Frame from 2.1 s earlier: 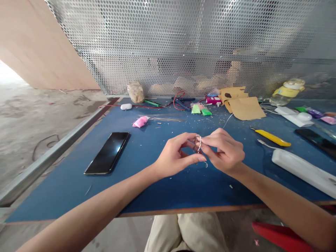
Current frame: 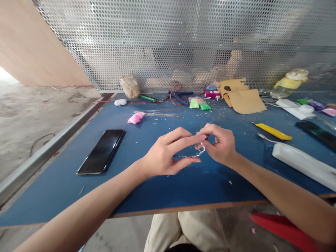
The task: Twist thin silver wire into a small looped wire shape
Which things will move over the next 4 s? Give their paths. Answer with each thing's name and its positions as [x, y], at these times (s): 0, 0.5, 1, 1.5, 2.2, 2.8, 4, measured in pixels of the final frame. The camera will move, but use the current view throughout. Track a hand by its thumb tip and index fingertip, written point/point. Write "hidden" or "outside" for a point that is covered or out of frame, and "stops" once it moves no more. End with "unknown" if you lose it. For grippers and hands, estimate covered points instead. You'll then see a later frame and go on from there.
twisted thin silver wire loop: [198, 150] [201, 155] [194, 141] [188, 132] [187, 133] [184, 135] [187, 129]
left hand: [200, 163]/[206, 139] [204, 178]/[214, 146] [194, 150]/[197, 127] [186, 136]/[190, 116] [177, 135]/[193, 122] [182, 131]/[185, 123] [180, 129]/[181, 133]
right hand: [197, 141]/[199, 140] [194, 142]/[196, 138] [199, 129]/[197, 121] [194, 135]/[190, 131] [193, 135]/[192, 138] [192, 138]/[191, 138] [206, 123]/[207, 137]

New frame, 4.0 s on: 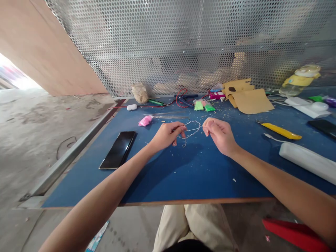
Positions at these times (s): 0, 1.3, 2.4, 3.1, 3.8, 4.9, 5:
twisted thin silver wire loop: [191, 130] [192, 132] [191, 129] [189, 139] [187, 138] [188, 156] [188, 158]
left hand: [185, 129]/[186, 133] [187, 128]/[186, 133] [194, 138]/[189, 123] [192, 144]/[192, 146] [191, 144]/[192, 147] [189, 161]/[191, 165] [188, 162]/[190, 167]
right hand: [208, 123]/[210, 136] [204, 130]/[212, 143] [222, 120]/[224, 138] [200, 138]/[194, 132] [199, 144]/[189, 139] [196, 158]/[196, 157] [196, 159]/[196, 159]

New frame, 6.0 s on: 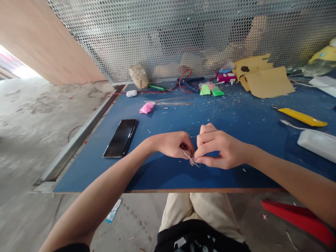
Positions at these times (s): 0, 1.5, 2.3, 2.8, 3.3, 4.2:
twisted thin silver wire loop: [191, 159] [190, 122] [193, 122] [194, 121] [197, 121] [194, 119]
left hand: [189, 161]/[186, 165] [183, 115]/[184, 115] [189, 118]/[187, 114] [193, 118]/[189, 112] [194, 123]/[192, 119] [193, 122]/[191, 123]
right hand: [198, 161]/[198, 163] [206, 127]/[208, 125] [203, 127]/[199, 128] [205, 124]/[203, 127] [204, 122]/[203, 127] [209, 119]/[206, 122]

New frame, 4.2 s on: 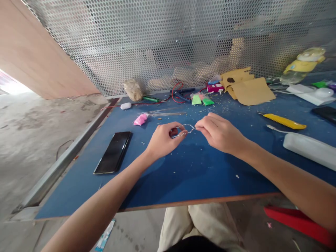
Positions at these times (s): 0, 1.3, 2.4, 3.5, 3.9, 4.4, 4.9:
twisted thin silver wire loop: [186, 130] [193, 137] [193, 137] [190, 140] stops
left hand: [186, 133]/[184, 134] [187, 136]/[192, 139] [188, 134]/[191, 141] [192, 130]/[191, 139] stops
right hand: [200, 129]/[197, 132] [196, 133]/[198, 137] [194, 137]/[196, 138] [198, 130]/[196, 129] [198, 126]/[196, 127] [193, 125]/[193, 126] [197, 128]/[196, 131]

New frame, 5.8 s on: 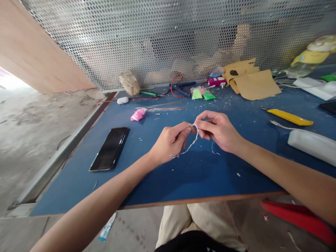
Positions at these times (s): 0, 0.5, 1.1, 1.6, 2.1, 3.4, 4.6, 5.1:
twisted thin silver wire loop: [193, 139] [190, 133] [193, 122] [189, 132] [190, 147] [205, 157] [213, 156] [209, 141]
left hand: [191, 130]/[194, 137] [186, 125]/[191, 125] [192, 129]/[195, 126] [182, 126]/[184, 118] [184, 135]/[189, 131] [192, 139]/[193, 137] [195, 143]/[195, 138] [188, 136]/[191, 134]
right hand: [195, 123]/[197, 126] [205, 113]/[202, 108] [201, 121]/[199, 110] [201, 127]/[196, 130] [200, 134]/[195, 138] [198, 138]/[201, 135] [197, 141]/[200, 137] [196, 138]/[197, 141]

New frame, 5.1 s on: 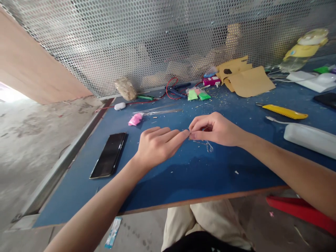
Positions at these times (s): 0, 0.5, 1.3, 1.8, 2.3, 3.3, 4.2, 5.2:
twisted thin silver wire loop: [205, 142] [189, 127] [191, 117] [183, 138] [187, 142] [185, 131] [183, 125] [186, 122]
left hand: [183, 138]/[187, 136] [182, 141]/[185, 137] [168, 120]/[171, 120] [186, 146]/[188, 137] [183, 141]/[189, 139] [187, 141]/[187, 142] [186, 142]/[185, 142] [179, 135]/[185, 136]
right hand: [191, 140]/[193, 142] [197, 125]/[194, 128] [202, 117]/[199, 119] [195, 137]/[191, 138] [195, 139]/[191, 141] [195, 136]/[190, 136] [197, 133]/[194, 137] [193, 137]/[191, 135]

